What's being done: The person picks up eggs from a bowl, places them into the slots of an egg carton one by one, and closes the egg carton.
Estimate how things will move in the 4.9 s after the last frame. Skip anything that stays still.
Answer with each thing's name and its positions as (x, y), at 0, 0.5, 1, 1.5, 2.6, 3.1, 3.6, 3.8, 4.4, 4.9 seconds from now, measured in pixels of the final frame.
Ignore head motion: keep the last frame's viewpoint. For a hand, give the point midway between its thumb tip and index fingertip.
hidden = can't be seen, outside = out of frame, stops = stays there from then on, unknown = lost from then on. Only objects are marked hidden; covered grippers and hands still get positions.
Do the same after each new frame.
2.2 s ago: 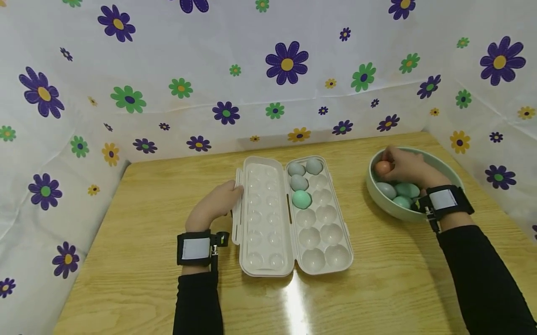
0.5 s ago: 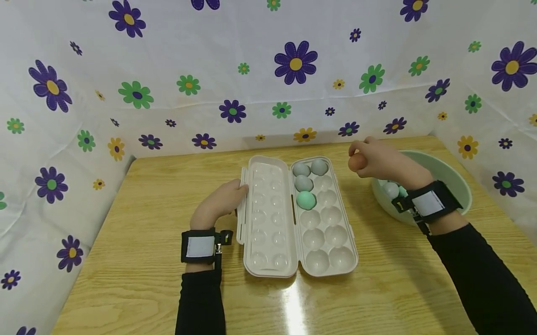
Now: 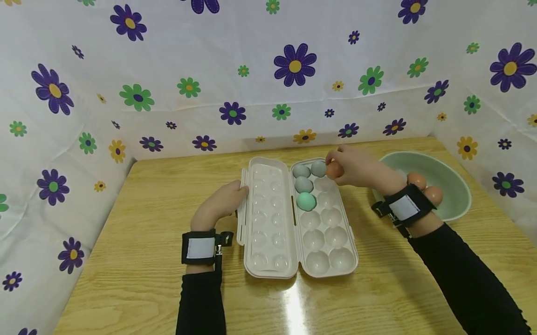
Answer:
brown egg: (334, 170) (321, 180) (322, 183) stops
brown egg: (416, 181) (416, 181) (416, 181) (416, 181) (416, 181) (415, 179) (415, 179) (416, 178) (422, 171) (424, 162)
right hand: (320, 172) (306, 180) (308, 180) (319, 171) (394, 158) (391, 179) (393, 186) (392, 185) (399, 176) (402, 162)

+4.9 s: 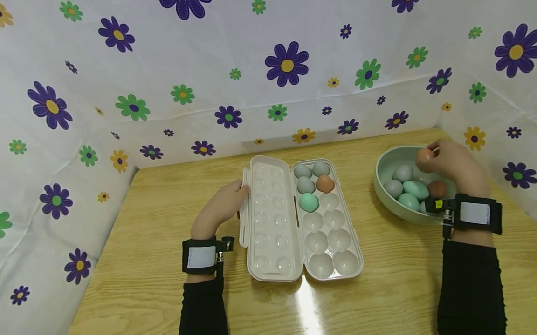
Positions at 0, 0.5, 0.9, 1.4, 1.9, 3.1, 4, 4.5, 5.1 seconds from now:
brown egg: (425, 157) (428, 153) (429, 153) (426, 153) (418, 153) (413, 154) (410, 153) stops
right hand: (404, 157) (404, 154) (404, 154) (400, 156) (395, 157) (390, 157) (386, 157) stops

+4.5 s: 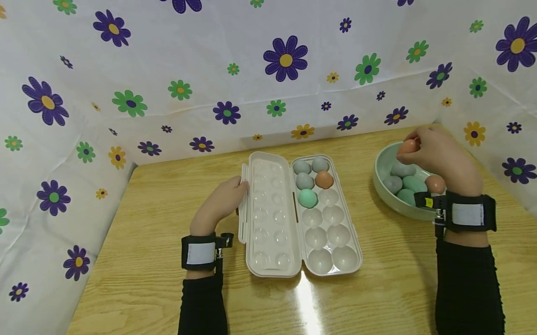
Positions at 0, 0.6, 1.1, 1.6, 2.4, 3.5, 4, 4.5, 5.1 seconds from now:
brown egg: (408, 149) (406, 148) (402, 149) (400, 150) (386, 154) (373, 159) (364, 164) (352, 170) (333, 182)
right hand: (386, 152) (383, 152) (380, 152) (377, 151) (364, 156) (353, 161) (344, 166) (333, 172) (316, 184)

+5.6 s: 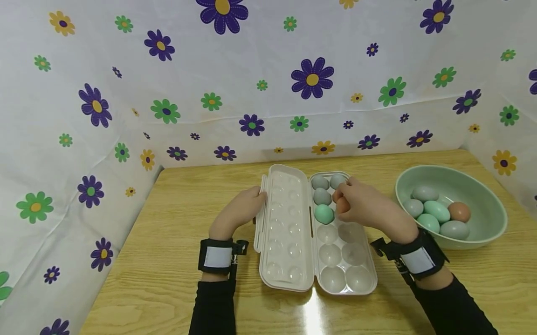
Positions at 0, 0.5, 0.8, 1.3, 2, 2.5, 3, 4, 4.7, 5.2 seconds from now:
right hand: (327, 206) (328, 207) (328, 211) (327, 209) (326, 206) (328, 205) (334, 198) (396, 175) (426, 192) (431, 204)

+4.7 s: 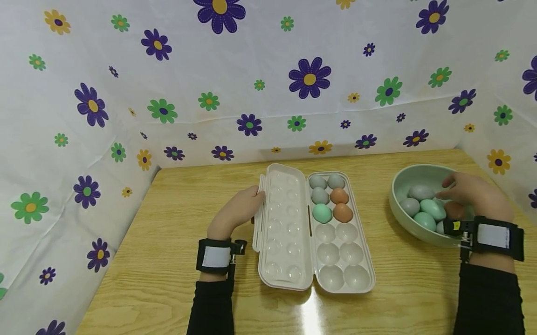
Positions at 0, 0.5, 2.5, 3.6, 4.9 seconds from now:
brown egg: (455, 210) (453, 211) (442, 190) (422, 174) (412, 173)
right hand: (423, 191) (427, 202) (417, 185) (400, 169) (387, 171)

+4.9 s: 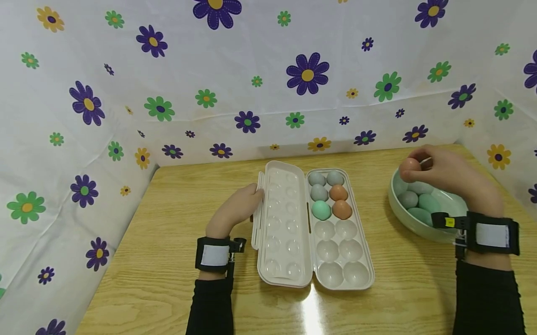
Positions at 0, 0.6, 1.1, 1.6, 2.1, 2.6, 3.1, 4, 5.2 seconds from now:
brown egg: (410, 169) (398, 172) (391, 175) (382, 178) (375, 181) (361, 187) (349, 195) (329, 213) (325, 229)
right hand: (386, 167) (374, 171) (368, 174) (362, 177) (355, 180) (343, 186) (331, 194) (314, 210) (313, 223)

